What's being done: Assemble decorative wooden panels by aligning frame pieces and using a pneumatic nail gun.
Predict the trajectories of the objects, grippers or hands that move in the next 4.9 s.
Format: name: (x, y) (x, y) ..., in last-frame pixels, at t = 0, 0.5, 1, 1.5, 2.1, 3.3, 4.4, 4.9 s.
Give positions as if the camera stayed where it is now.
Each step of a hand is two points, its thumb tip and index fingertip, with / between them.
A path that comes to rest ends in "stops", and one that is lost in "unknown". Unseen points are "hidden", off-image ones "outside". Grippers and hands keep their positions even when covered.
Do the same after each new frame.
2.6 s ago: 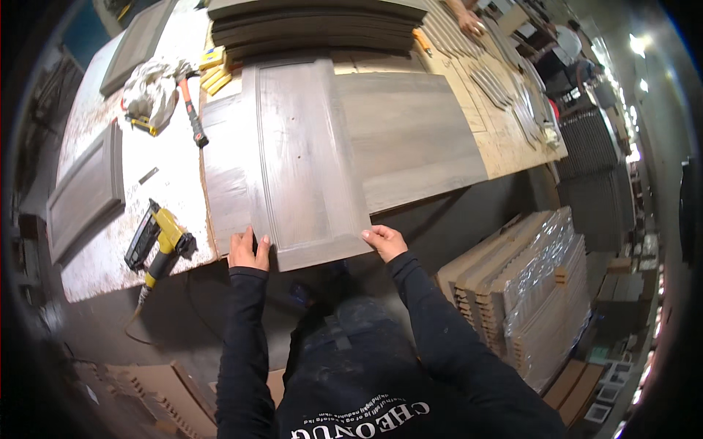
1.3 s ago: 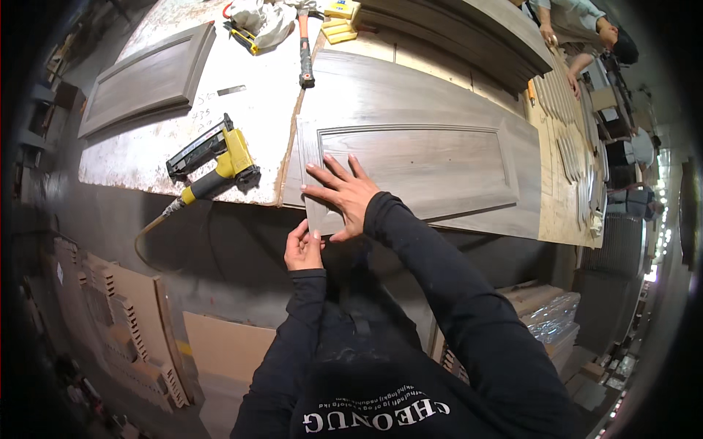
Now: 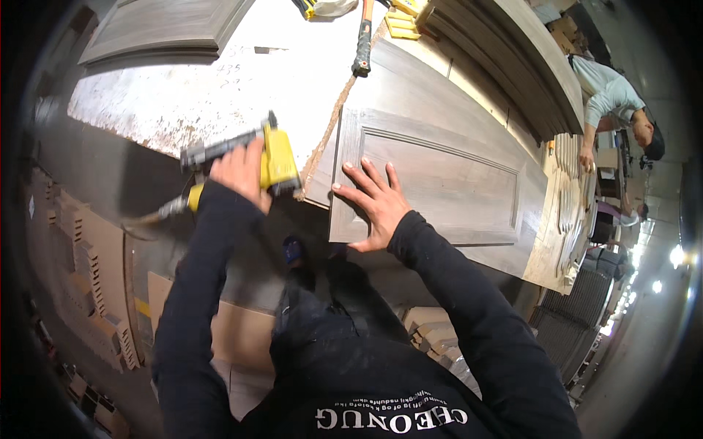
gray framed wooden door panel: (439, 187) (409, 176) (410, 171) (410, 169) (446, 184) (450, 201) (439, 169) (437, 158)
yellow pneumatic nail gun: (250, 162) (264, 245) (272, 238) (274, 240) (245, 207) (245, 112) stops
left hand: (251, 183)/(260, 140) (264, 267)/(272, 251) (266, 262)/(274, 249) (271, 262)/(280, 250) (245, 219)/(243, 191) (373, 137)/(368, 117) (340, 247)/(335, 226) (337, 228)/(330, 213)
right hand: (358, 241)/(338, 187) (361, 250)/(345, 193) (359, 254)/(349, 195) (359, 254)/(349, 195) (362, 249)/(343, 191) (467, 280)/(469, 280) (372, 278)/(390, 256) (365, 251)/(378, 227)

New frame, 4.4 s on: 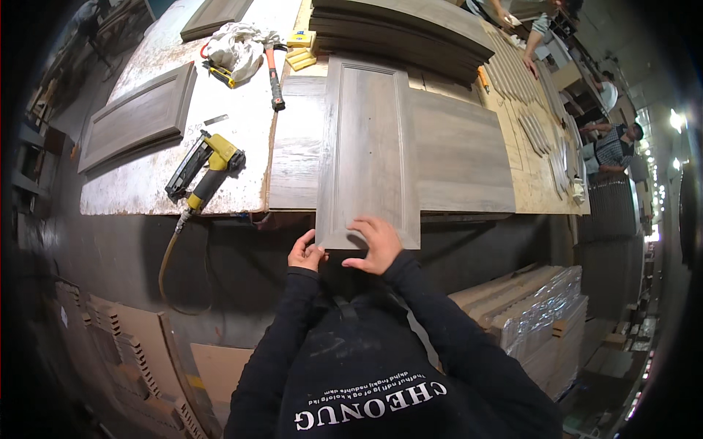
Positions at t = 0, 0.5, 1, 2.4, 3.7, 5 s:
yellow pneumatic nail gun: (209, 168) (209, 168) (209, 168) (209, 168) (281, 258) (290, 249)
left hand: (321, 245)/(313, 231) (312, 231)/(303, 221) (311, 232)/(302, 221) (342, 245)/(321, 239) (273, 276)/(281, 250) (284, 263)/(288, 250)
right hand: (349, 257)/(355, 232) (337, 238)/(338, 214) (337, 240)/(337, 213) (349, 245)/(326, 202) (357, 249)/(337, 202) (358, 250)/(340, 203)

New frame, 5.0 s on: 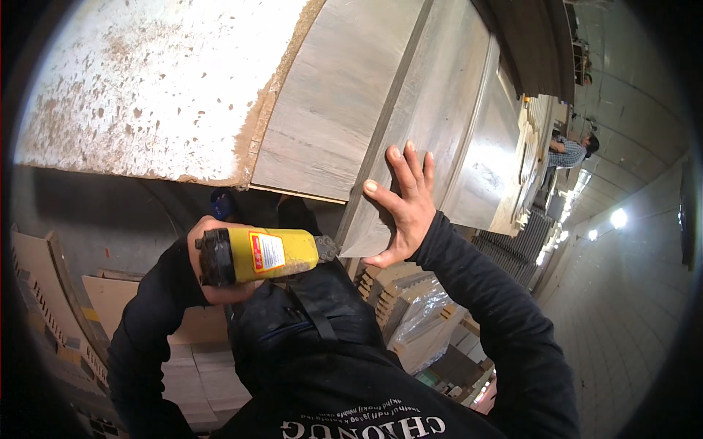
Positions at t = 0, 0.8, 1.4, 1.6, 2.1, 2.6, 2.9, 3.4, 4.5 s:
gray framed wooden door panel: (434, 115) (424, 107) (408, 104) (409, 100) (411, 91) (461, 116) (471, 129) (458, 114) (440, 99)
yellow pneumatic nail gun: (264, 254) (139, 73) (169, 54) (172, 35) (140, 84) (140, 84) (140, 84) (140, 84) (130, 54)
left hand: (256, 284)/(261, 255) (116, 121)/(105, 47) (152, 95)/(132, 57) (158, 87)/(141, 40) (359, 267)/(345, 239) (398, 305)/(387, 269) (414, 312)/(403, 276) (395, 315)/(396, 292) (163, 91)/(137, 29)
right hand: (367, 264)/(361, 183) (363, 257)/(362, 176) (372, 259)/(378, 174) unknown

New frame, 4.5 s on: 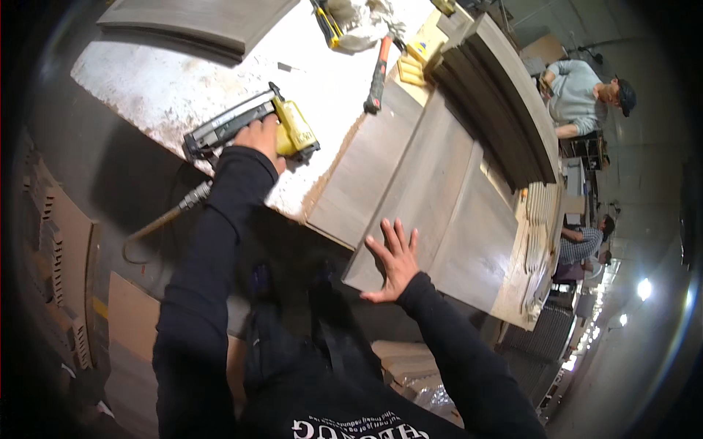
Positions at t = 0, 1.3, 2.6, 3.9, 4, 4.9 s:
gray framed wooden door panel: (426, 192) (415, 199) (424, 199) (453, 216) (453, 216) (415, 201)
yellow pneumatic nail gun: (261, 132) (305, 277) (267, 139) (249, 138) stops
left hand: (276, 159)/(268, 120) (291, 292)/(296, 278) (245, 168)/(252, 118) (410, 334)/(406, 306) (410, 334)/(406, 306) (337, 289)/(326, 272)

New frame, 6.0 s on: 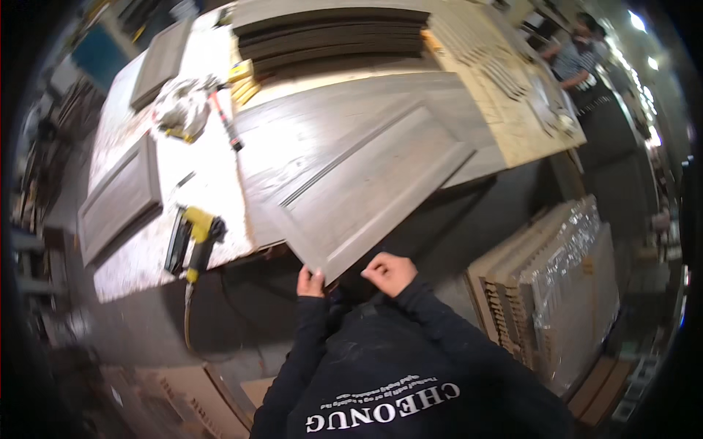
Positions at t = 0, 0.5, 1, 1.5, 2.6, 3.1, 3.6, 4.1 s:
left hand: (320, 274)/(313, 260) (313, 276)/(304, 267) (310, 276)/(302, 268) (310, 277)/(295, 267) (298, 283)/(291, 278) (318, 284)/(301, 277) (320, 291)/(309, 283) (308, 252)/(293, 252)
right hand: (365, 272)/(372, 270) (342, 271)/(328, 250) (341, 271)/(328, 251) (340, 269)/(326, 249) (455, 153)/(458, 147) (464, 148)/(464, 143) (467, 147)/(467, 142) (437, 129)/(448, 120)

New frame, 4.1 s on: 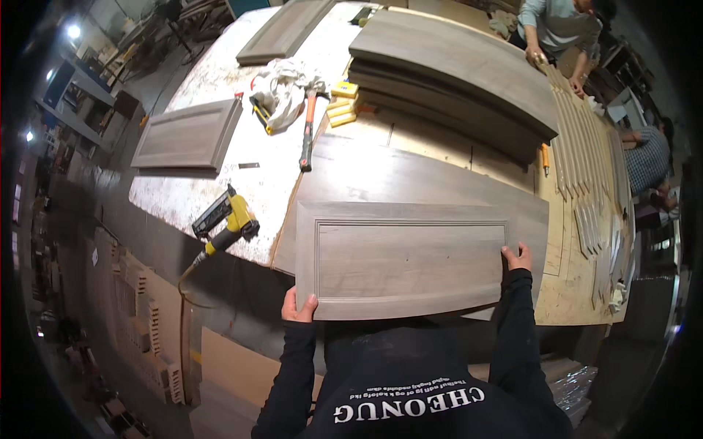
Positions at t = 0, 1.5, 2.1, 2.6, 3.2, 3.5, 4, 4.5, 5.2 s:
gray framed wooden door panel: (411, 260) (465, 218) (474, 214) (480, 195) (440, 236) (433, 236) (433, 242) (425, 244) (425, 239)
left hand: (316, 295)/(306, 285) (252, 200)/(248, 187) (261, 204)/(252, 185) (279, 187)/(281, 170) (292, 258)/(299, 248) (295, 246)/(291, 236) (298, 243)/(288, 231) (406, 296)/(411, 275) (298, 217)/(291, 208)
right hand: (505, 247)/(521, 243) (568, 246)/(567, 236) (563, 249)/(570, 236) (569, 234)/(574, 221) (510, 301)/(515, 296) (509, 286)/(513, 282) (501, 280)/(513, 271) (433, 203)/(436, 200) (504, 265)/(512, 265)

